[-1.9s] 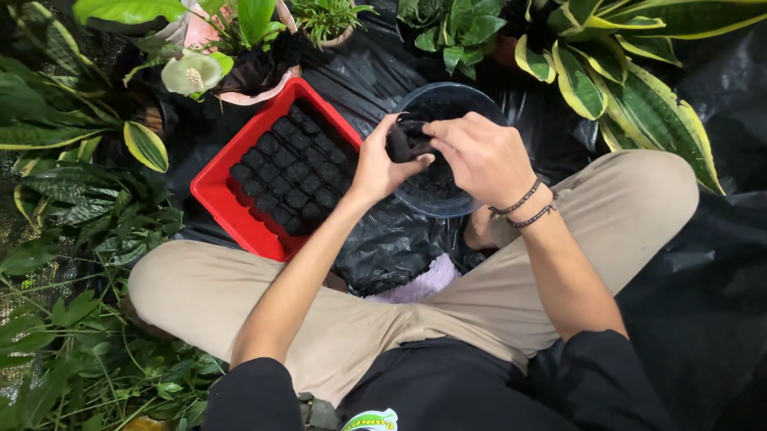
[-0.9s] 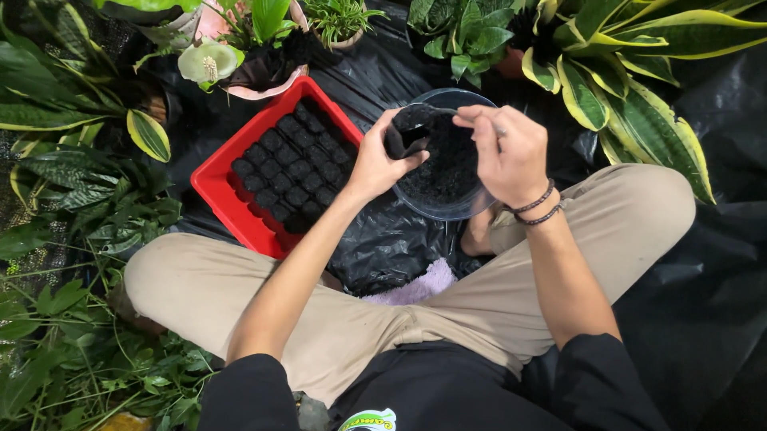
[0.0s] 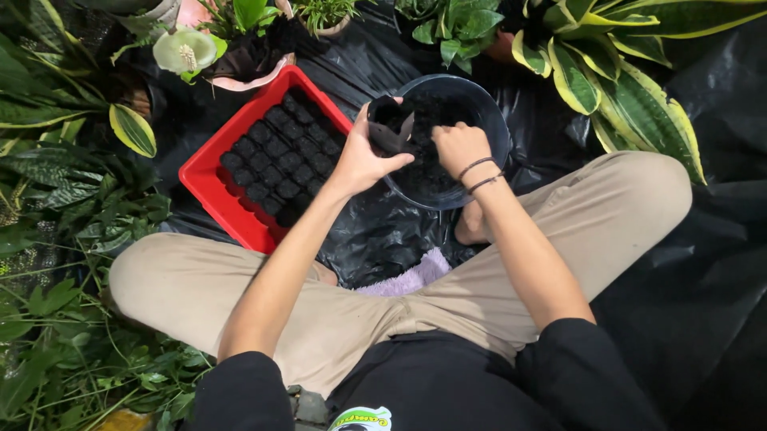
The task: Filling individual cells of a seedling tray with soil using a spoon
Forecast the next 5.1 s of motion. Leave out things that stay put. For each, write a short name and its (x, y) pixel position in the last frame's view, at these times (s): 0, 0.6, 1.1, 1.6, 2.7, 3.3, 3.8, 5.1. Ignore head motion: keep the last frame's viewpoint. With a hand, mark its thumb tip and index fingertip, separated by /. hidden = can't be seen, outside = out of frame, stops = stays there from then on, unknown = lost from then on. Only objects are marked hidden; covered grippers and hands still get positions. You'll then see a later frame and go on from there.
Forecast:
small black seedling bag: (389, 126) (388, 136) (382, 127) (379, 126) (382, 139) (399, 153) (409, 147) (393, 140)
metal spoon: (454, 132) (439, 161) hidden hidden (454, 124) (465, 129) (447, 123) (430, 125)
left hand: (418, 161)/(402, 103) (415, 155)/(399, 101) (412, 146)/(394, 99) (402, 152)/(392, 96) (391, 164)/(383, 100) (408, 175)/(406, 110) (420, 176)/(414, 107) (401, 161)/(402, 108)
right hand: (443, 139)/(441, 140) (451, 141)/(456, 146) (435, 135)/(442, 139) (435, 116)/(434, 111) (487, 108)/(470, 115) (509, 110)/(490, 118) (479, 118)/(462, 116) (461, 122)/(446, 121)

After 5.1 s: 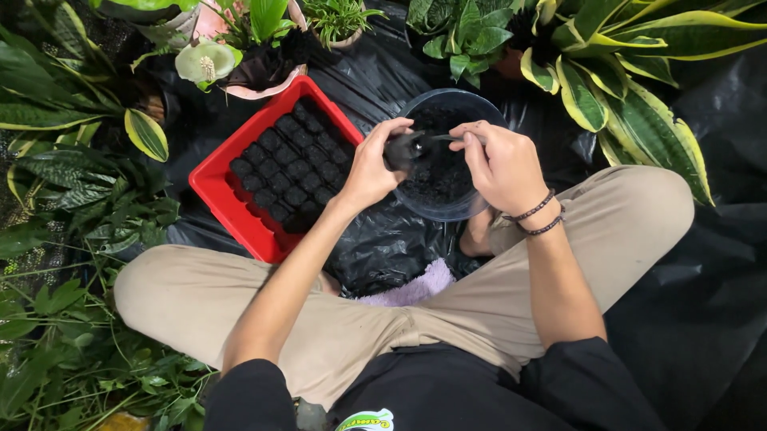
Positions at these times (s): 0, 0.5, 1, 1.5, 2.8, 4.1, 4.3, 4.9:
small black seedling bag: (403, 152) (397, 155) (396, 156) (392, 160) (388, 158) (379, 152) stops
metal spoon: (441, 139) (432, 144) (428, 147) (420, 147) (427, 140) (433, 126) (428, 137) (423, 140)
left hand: (409, 172)/(412, 122) (411, 179)/(409, 127) (414, 177)/(408, 130) (409, 177)/(400, 136) (402, 182)/(399, 131) (398, 180)/(384, 132) (389, 176)/(380, 130) (388, 177)/(381, 133)
right hand: (472, 137)/(456, 135) (464, 136)/(448, 141) (460, 134)/(443, 140) (457, 134)/(441, 140) (470, 125)/(448, 130) (437, 125)/(433, 126) (435, 132)/(428, 136) (429, 134)/(424, 134)

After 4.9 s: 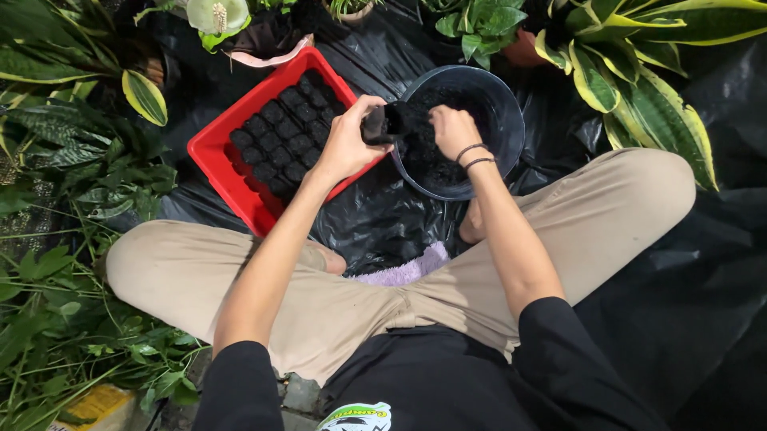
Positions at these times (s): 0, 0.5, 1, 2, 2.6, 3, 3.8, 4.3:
small black seedling bag: (382, 125) (387, 125) (400, 130) (402, 122) (406, 133) (407, 137) (406, 143) (403, 143)
metal spoon: (428, 119) (434, 130) (478, 119) (453, 98) (448, 123) (449, 129) stops
left hand: (392, 152)/(388, 104) (388, 151)/(387, 109) (395, 152)/(404, 114) (423, 144)/(411, 103) (414, 156)/(421, 104) (418, 161)/(420, 117) (415, 169)/(410, 124) (410, 171)/(414, 120)
right hand: (435, 113)/(429, 113) (453, 113)/(442, 122) (525, 105)/(503, 109) (487, 125)/(472, 111) (485, 118)/(469, 119) stops

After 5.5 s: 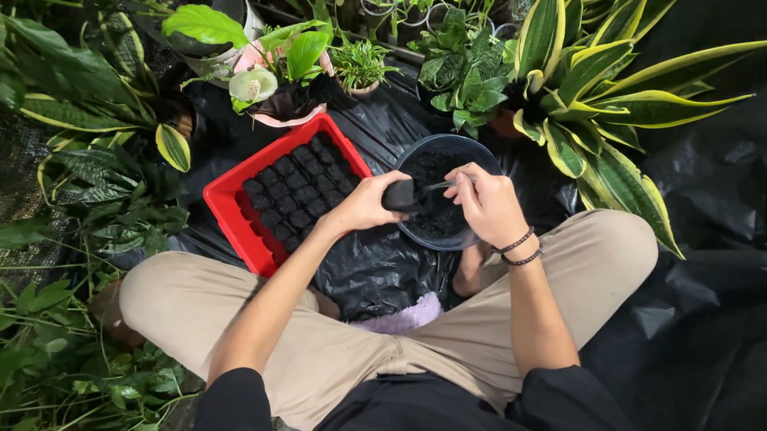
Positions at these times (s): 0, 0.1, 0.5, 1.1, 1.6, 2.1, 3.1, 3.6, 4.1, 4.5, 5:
small black seedling bag: (401, 196) (400, 195) (404, 198) (404, 200) (386, 186) (361, 184) (350, 182) (358, 191) (380, 185) (398, 186) (415, 184)
metal spoon: (434, 187) (434, 187) (443, 188) (436, 188) (474, 158) (442, 164) hidden hidden (454, 170) (467, 173) (458, 175)
left hand: (403, 221)/(411, 184) (404, 219)/(412, 184) (407, 223)/(417, 185) (401, 223)/(413, 178) (399, 209)/(399, 163) (377, 213)/(371, 160) (368, 210)/(364, 172) (370, 217)/(368, 174) (383, 209)/(381, 172) (395, 203)/(400, 170) (413, 202)/(420, 169)
right hand: (462, 177)/(450, 181) (462, 180)/(448, 182) (466, 180)/(453, 185) (467, 178)/(453, 181) (529, 156)/(505, 155) (446, 171)/(449, 162) (446, 179)/(448, 181) (438, 178)/(440, 183) (469, 167)/(464, 166) (501, 170)/(485, 171) (480, 178)/(469, 175)

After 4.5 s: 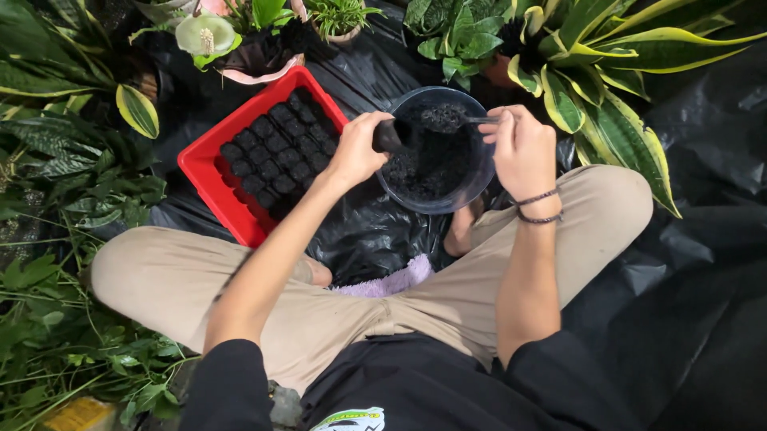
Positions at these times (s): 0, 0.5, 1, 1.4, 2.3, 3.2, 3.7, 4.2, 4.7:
small black seedling bag: (392, 136) (410, 135) (415, 125) (417, 128) (414, 136) (406, 143) (402, 136) (398, 144) (399, 149)
metal spoon: (469, 120) (458, 123) (448, 111) (464, 104) (449, 127) (438, 131) (440, 129) (432, 136) (434, 135)
left hand: (390, 156)/(394, 119) (409, 155)/(416, 117) (424, 151)/(418, 113) (428, 151)/(422, 109) (422, 156)/(426, 112) (410, 168)/(417, 115) (408, 158)/(410, 118) (409, 165)/(412, 118) (402, 176)/(410, 124)
right hand: (508, 116)/(488, 117) (483, 126)/(470, 122) (467, 134)/(456, 125) (502, 127)/(483, 118) (485, 125)/(470, 127) (479, 120)/(461, 124) (482, 122)/(461, 125) (474, 126)/(455, 129) (474, 122)/(456, 127)

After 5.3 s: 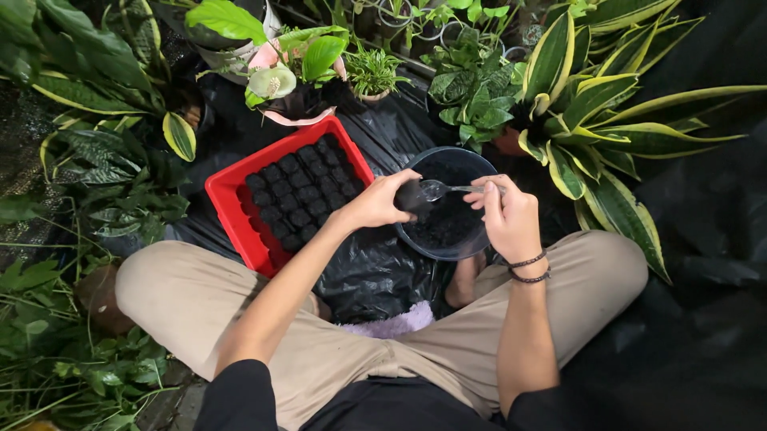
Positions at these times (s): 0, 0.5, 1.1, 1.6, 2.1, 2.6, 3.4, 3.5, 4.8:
small black seedling bag: (412, 198) (408, 193) (403, 181) (401, 180) (398, 185) (414, 193) (416, 181) (416, 181) (413, 191)
metal spoon: (453, 188) (466, 179) (451, 175) (430, 193) (448, 195) (489, 189) (454, 163) (457, 161) (450, 187)
left hand: (412, 223)/(423, 181) (413, 218)/(421, 174) (407, 202)/(412, 154) (403, 207)/(407, 160) (409, 213)/(408, 172) (415, 216)/(419, 177) (432, 204)/(424, 168) (432, 204)/(424, 168) (418, 212)/(426, 174)
right hand: (492, 184)/(475, 186) (514, 177)/(494, 177) (461, 179)/(464, 175) (437, 188)/(433, 189) (470, 186)/(459, 191) (529, 189)/(510, 189) (478, 189)/(465, 174) (481, 189)/(468, 173) (486, 186)/(469, 186)

